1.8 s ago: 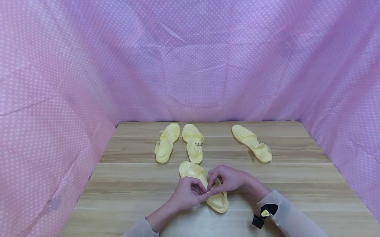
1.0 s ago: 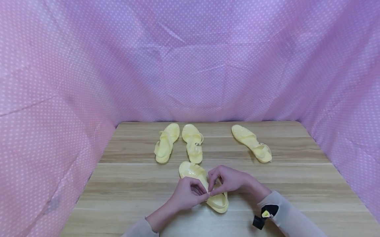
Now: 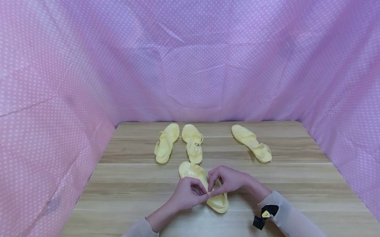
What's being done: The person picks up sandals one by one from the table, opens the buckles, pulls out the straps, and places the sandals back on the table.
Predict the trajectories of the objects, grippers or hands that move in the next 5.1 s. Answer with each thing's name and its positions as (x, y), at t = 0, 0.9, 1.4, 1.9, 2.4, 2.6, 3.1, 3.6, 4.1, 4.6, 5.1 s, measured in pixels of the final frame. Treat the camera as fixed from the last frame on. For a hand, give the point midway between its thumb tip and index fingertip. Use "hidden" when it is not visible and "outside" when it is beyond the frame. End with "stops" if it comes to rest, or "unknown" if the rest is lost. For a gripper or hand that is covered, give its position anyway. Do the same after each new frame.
yellow sandal: (204, 186) (205, 186) (205, 187) (203, 188) (203, 189) (205, 188) (217, 148) stops
left hand: (207, 199) (207, 199) (206, 199) (192, 172) (187, 167) (191, 162) (216, 127) (223, 131) (227, 131) (245, 129) (242, 134)
right hand: (209, 197) (209, 196) (210, 195) (204, 190) (216, 207) (219, 207) (222, 165) (217, 161) (223, 161) (256, 149) (257, 149)

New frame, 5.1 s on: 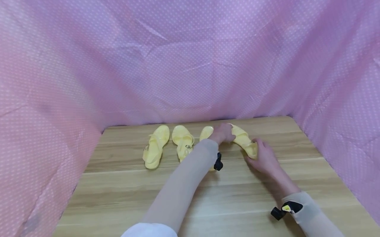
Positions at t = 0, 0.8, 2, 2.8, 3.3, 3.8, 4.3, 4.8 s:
yellow sandal: (243, 140) (236, 135) (193, 189) (192, 199) stops
left hand: (234, 133) (222, 125) (172, 184) (204, 190) (207, 192) (207, 191) (205, 191) (204, 188)
right hand: (249, 149) (248, 146) (207, 195) (211, 191) (209, 192) (206, 192) stops

